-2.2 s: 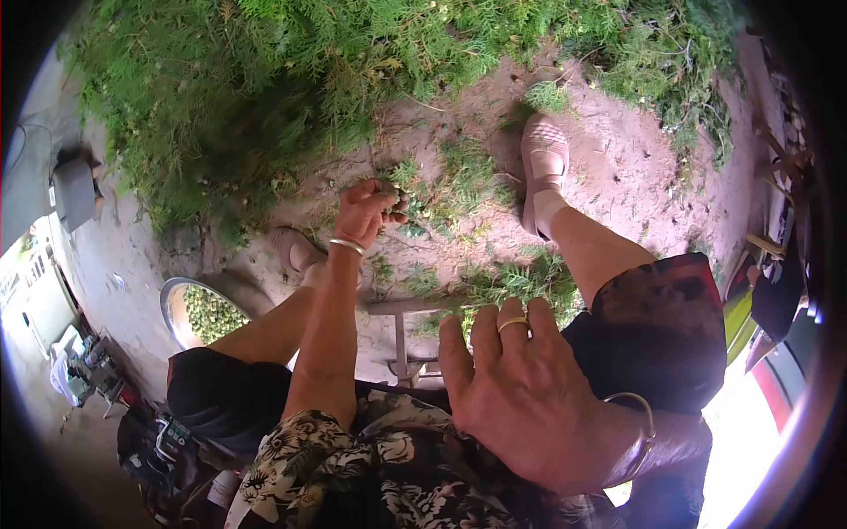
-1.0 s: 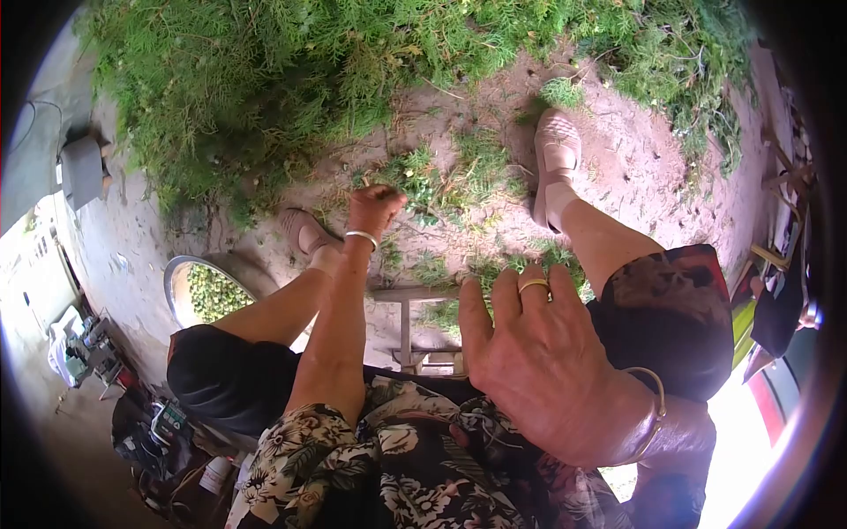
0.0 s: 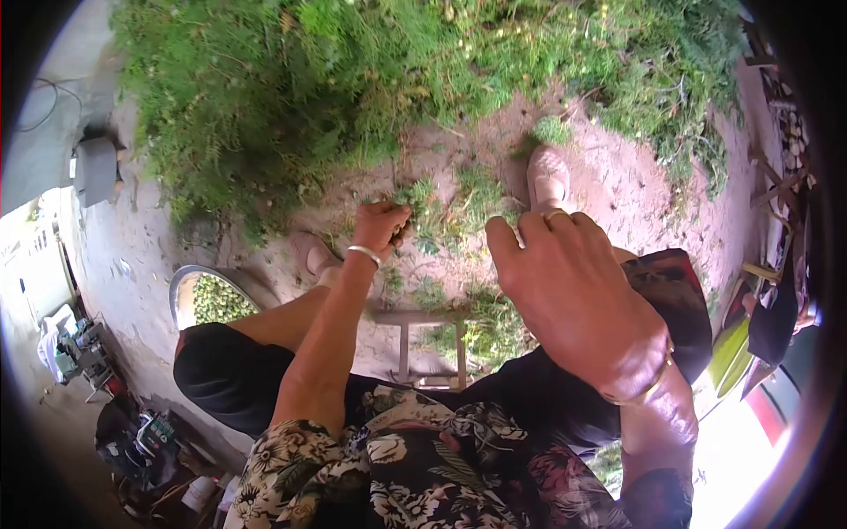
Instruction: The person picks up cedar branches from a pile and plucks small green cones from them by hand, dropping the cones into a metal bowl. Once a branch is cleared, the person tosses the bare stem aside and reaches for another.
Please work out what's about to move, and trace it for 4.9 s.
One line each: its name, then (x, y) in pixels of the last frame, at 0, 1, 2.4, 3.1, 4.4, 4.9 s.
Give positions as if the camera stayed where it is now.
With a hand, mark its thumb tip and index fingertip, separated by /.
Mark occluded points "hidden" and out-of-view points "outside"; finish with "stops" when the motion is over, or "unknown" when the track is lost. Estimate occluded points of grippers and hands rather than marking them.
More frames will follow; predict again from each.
handful of green cedar cones: (400, 227) (230, 195) (311, 226) (340, 150) (287, 180) (283, 186)
left hand: (406, 206)/(407, 217) (209, 127)/(241, 153) (294, 217)/(307, 222) (338, 159)/(327, 135) (248, 147)/(264, 130) (275, 162)/(302, 133)
right hand: (536, 274)/(521, 242) (352, 118)/(347, 112) (336, 161)/(322, 163) (363, 100)/(365, 111) (364, 98)/(353, 112) (370, 83)/(353, 79)

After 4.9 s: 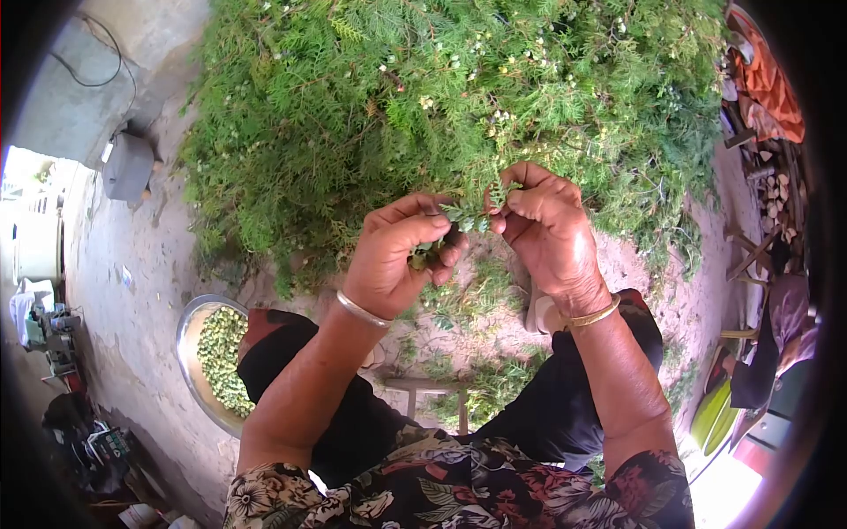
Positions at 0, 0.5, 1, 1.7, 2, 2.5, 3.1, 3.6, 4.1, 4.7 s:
handful of green cedar cones: (443, 231) (432, 225) (458, 223) (462, 219) (462, 219) (450, 239) (449, 247) (210, 252) hidden hidden
left hand: (437, 217)/(451, 205) (428, 208)/(438, 199) (462, 229)/(458, 214) (459, 221)/(464, 212) (468, 228)/(467, 223) (444, 216)/(460, 220) (449, 224)/(461, 228) (192, 240)/(209, 222) (198, 370)/(192, 361) (203, 301)/(196, 290)
right hand: (513, 193)/(502, 188) (480, 210)/(470, 192) (479, 226)/(478, 221) (479, 211)/(473, 211) (479, 211)/(474, 212) (480, 212)/(473, 215) (490, 223)/(479, 228) (514, 331)/(496, 330) (517, 335)/(521, 333) (528, 352)/(524, 341)

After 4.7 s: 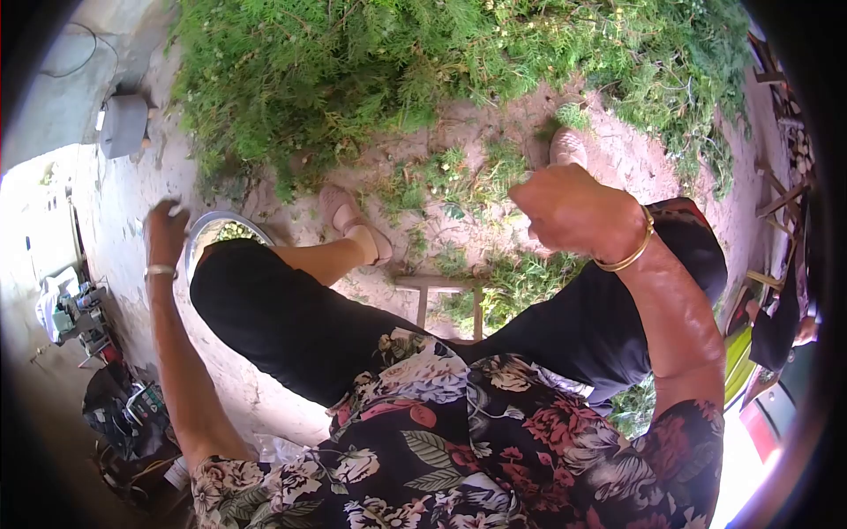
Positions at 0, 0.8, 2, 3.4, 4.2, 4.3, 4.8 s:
handful of green cedar cones: hidden hidden hidden (495, 141) (433, 186) (437, 186) (451, 182)
left hand: (186, 210)/(180, 202) (457, 191)/(433, 179) (454, 179)/(456, 169) (488, 118)/(492, 119) (444, 184)/(441, 186) (448, 188)/(441, 187) (460, 172)/(444, 180)
right hand: (543, 230)/(537, 215) (572, 197)/(543, 149) (560, 198)/(531, 157) (537, 127)/(544, 132) (552, 216)/(543, 197) (548, 212)/(534, 188) (533, 206)/(536, 192)

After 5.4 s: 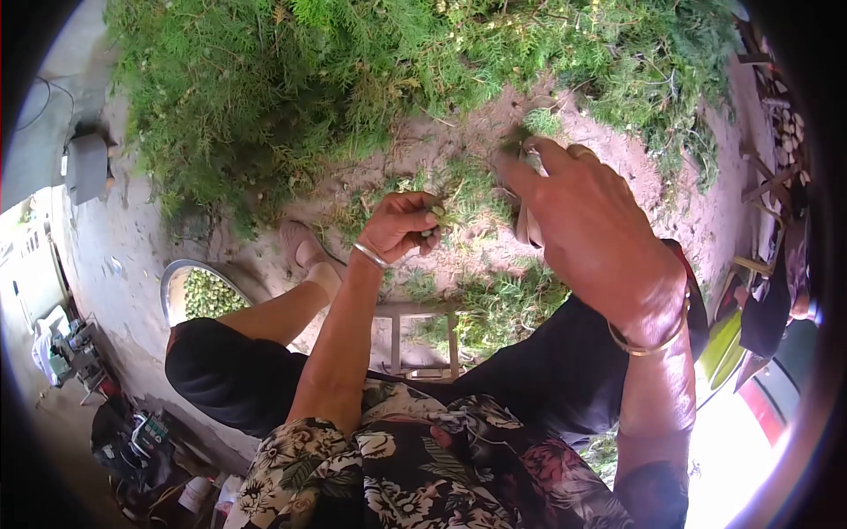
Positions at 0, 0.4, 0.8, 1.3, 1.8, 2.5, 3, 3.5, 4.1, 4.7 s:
handful of green cedar cones: (435, 218) (483, 260) (457, 237) (392, 202) (392, 189) (401, 183) (420, 210) hidden hidden (140, 391)
left hand: (433, 213)/(438, 209) (472, 267)/(486, 254) (453, 236)/(467, 223) (404, 200)/(402, 201) (398, 191)/(395, 190) (400, 184)/(395, 186) (426, 211)/(413, 214) (557, 196)/(525, 180) (410, 260)/(418, 244) (118, 384)/(122, 377)
right hand: (556, 215)/(530, 180) (528, 251)/(497, 226) (542, 247)/(540, 222) (556, 249)/(535, 211) (541, 257)/(511, 204) (548, 252)/(514, 203) (538, 260)/(514, 214) (485, 230)/(508, 184) (494, 253)/(481, 236) (443, 231)/(428, 207)

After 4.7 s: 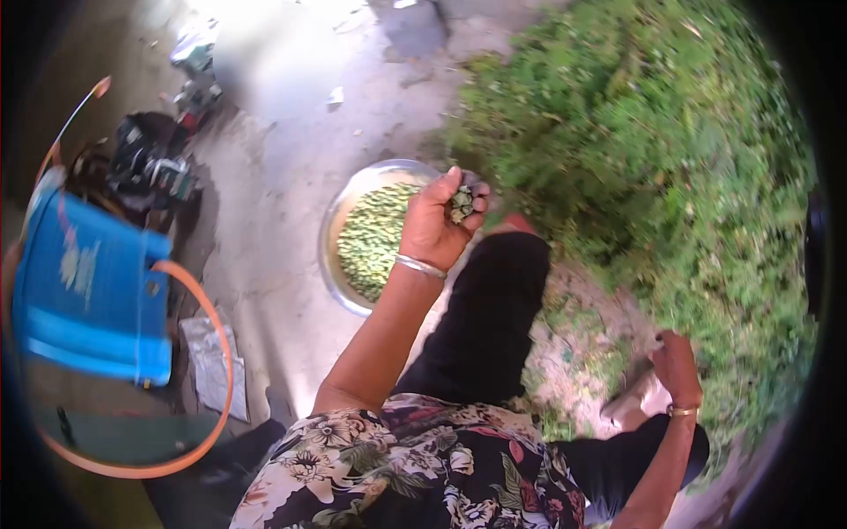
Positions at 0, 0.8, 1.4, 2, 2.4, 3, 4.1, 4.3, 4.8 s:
curved bare brown stem: hidden hidden hidden hidden (672, 179) (684, 177) (656, 308) stops
left hand: (453, 171)/(466, 177) (485, 193)/(482, 185) (507, 208)/(497, 210) (563, 219)/(559, 200) (659, 214)/(648, 205) (672, 183)/(669, 188) (623, 279)/(613, 272) (668, 206)/(670, 199) (656, 230)/(649, 220)
right hand: (658, 355)/(661, 341) (655, 348)/(657, 333) (655, 360)/(663, 341) (671, 356)/(683, 337) (675, 349)/(681, 336) (680, 355)/(686, 342) (680, 343)/(686, 336) (680, 345)/(685, 337) (686, 348)/(688, 338)

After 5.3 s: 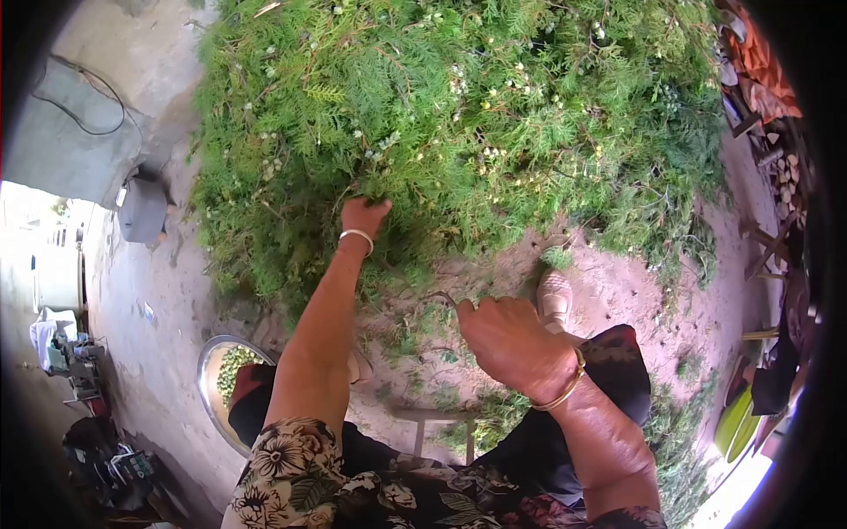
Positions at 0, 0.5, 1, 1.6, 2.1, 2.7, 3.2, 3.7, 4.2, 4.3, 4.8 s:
leafy cedar sprig with cones: (375, 172) (398, 161) (433, 203) (413, 232) (422, 233) (423, 231) (410, 249) (412, 259) (411, 258) (410, 260) (410, 265)
left hand: (383, 201)/(372, 202) (400, 196)/(401, 208) (467, 300)/(446, 316) (405, 257)/(403, 237) (409, 251)/(399, 240) (349, 246)/(363, 248) (345, 222)/(353, 236) (363, 241)/(363, 246) (379, 254)/(379, 268) (381, 255)/(380, 267) (365, 238)/(362, 242)
right hand: (486, 334)/(480, 320) (462, 302)/(471, 286) (443, 243)/(443, 241) (428, 266)/(424, 267) (436, 257)/(430, 264) (431, 257)/(425, 259) (424, 273)/(426, 276) (453, 293)/(452, 279) (455, 290)/(452, 278) (454, 293)/(450, 281) (451, 303)/(446, 286)

